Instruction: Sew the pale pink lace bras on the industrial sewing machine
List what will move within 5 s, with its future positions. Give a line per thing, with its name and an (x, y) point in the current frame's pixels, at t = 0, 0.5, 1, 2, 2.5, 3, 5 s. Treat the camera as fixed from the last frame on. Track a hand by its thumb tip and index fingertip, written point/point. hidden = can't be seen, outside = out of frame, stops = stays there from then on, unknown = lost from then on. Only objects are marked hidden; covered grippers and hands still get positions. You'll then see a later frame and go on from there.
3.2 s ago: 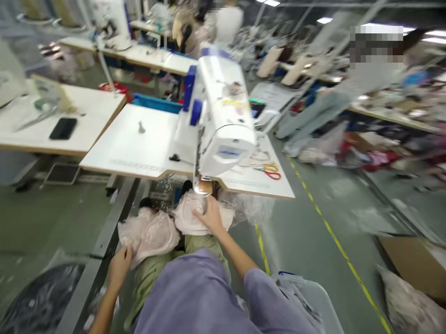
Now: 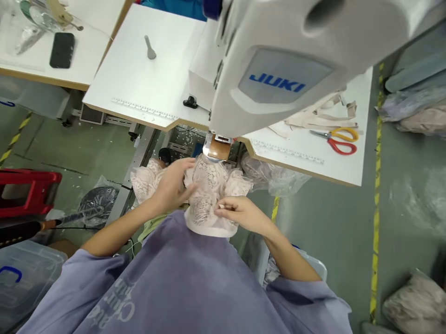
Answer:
pale pink lace bra: (208, 202) (204, 208) (210, 196) (205, 202) (210, 204) (204, 211) (213, 167)
left hand: (200, 186)/(197, 170) (213, 205)/(198, 207) (204, 182)/(200, 192) (202, 179)/(195, 183) (210, 194)/(199, 200) (207, 196)/(198, 202) unknown
right hand: (215, 210)/(218, 215) (219, 203)/(219, 195) (206, 204)/(212, 200) (209, 206)/(199, 195) (223, 199)/(206, 189) unknown

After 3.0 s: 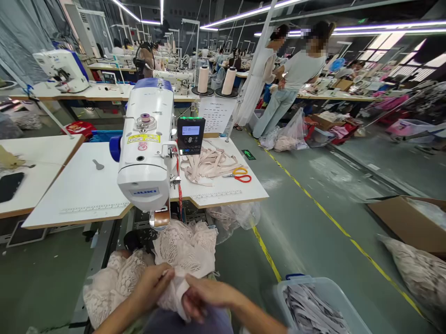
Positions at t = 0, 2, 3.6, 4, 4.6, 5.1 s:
pale pink lace bra: (176, 291) (164, 237) (169, 236) (174, 229) (165, 252) (163, 233)

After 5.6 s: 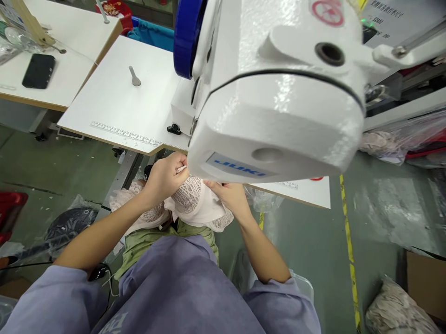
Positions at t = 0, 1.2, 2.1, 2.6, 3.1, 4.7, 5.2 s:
pale pink lace bra: (195, 199) (200, 206) (199, 203) (209, 199) stops
pale pink lace bra: (139, 208) (139, 208) (129, 224) (124, 239) (114, 323) (121, 314) (126, 300)
left hand: (186, 170)/(185, 169) (162, 200)/(167, 193) (126, 213)/(125, 211) (139, 240)/(134, 250) (155, 237)/(159, 238) (195, 241)/(189, 253) (182, 233)/(177, 242)
right hand: (203, 180)/(202, 179) (227, 211)/(233, 221) (195, 210)/(205, 193) (140, 260)/(146, 244) unknown

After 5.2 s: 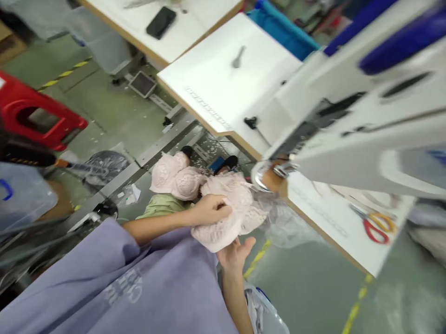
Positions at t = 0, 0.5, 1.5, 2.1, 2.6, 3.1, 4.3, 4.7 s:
pale pink lace bra: (220, 225) (228, 218) (254, 210) (260, 209) (259, 185) (271, 181) (259, 182) (254, 191)
left hand: (232, 208)/(222, 213) (235, 204)/(223, 208) (260, 222)/(242, 218) (265, 198)/(247, 192) unknown
right hand: (244, 229)/(221, 215) (246, 226)/(222, 233) outside (277, 212)/(263, 202) (283, 179)/(282, 177) (293, 173)/(286, 164) (267, 196)/(258, 185) (297, 204)/(288, 199)

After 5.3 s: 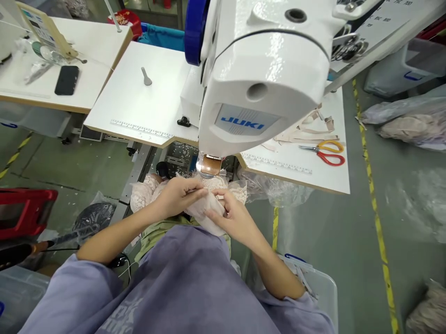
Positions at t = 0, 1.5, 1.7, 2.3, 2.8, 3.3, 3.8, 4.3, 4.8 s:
pale pink lace bra: (206, 206) (206, 210) (204, 194) (207, 186) (205, 184) (207, 181) (224, 188) (210, 194) (229, 201)
pale pink lace bra: (146, 193) (146, 193) (146, 193) (146, 193) (146, 193) (146, 193) (146, 193) (145, 205) (124, 238)
left hand: (206, 190)/(198, 198) (210, 188)/(191, 192) (203, 166)/(194, 170) (197, 153)/(199, 152) (189, 155)/(187, 148) (209, 206)/(198, 184) (181, 191)/(185, 182) (147, 198)/(144, 196) (175, 238)/(171, 246)
right hand: (208, 207)/(210, 200) (211, 189)/(214, 197) (215, 172)/(226, 184) (215, 164)/(214, 168) (217, 162)/(226, 174) (225, 170)/(227, 179) (258, 193)/(261, 201) (203, 211)/(207, 191) (176, 243)/(170, 219)

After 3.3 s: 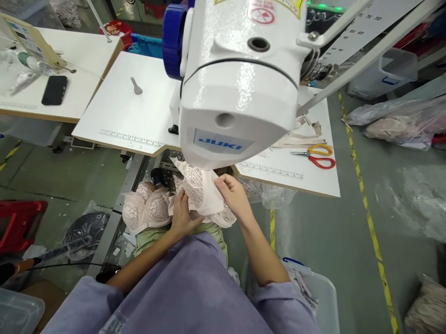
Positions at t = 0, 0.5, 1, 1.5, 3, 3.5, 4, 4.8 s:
pale pink lace bra: (201, 188) (219, 195) (205, 201) (224, 208) stops
pale pink lace bra: (146, 208) (146, 208) (148, 211) (152, 238) (211, 226) (199, 226) (196, 193) (194, 197)
left hand: (202, 215)/(191, 193) (174, 201)/(177, 191) (139, 209)/(136, 206) (167, 252)/(164, 260) (196, 203)/(189, 213) (208, 204)/(188, 211) (192, 171)/(185, 174) (184, 166)/(180, 170)
right hand: (216, 180)/(219, 189) (251, 202)/(254, 209) (197, 221)/(200, 200) (169, 257)/(163, 231) (204, 254)/(190, 285) (211, 208)/(214, 195) (206, 175)/(211, 172) (200, 207)/(197, 186)

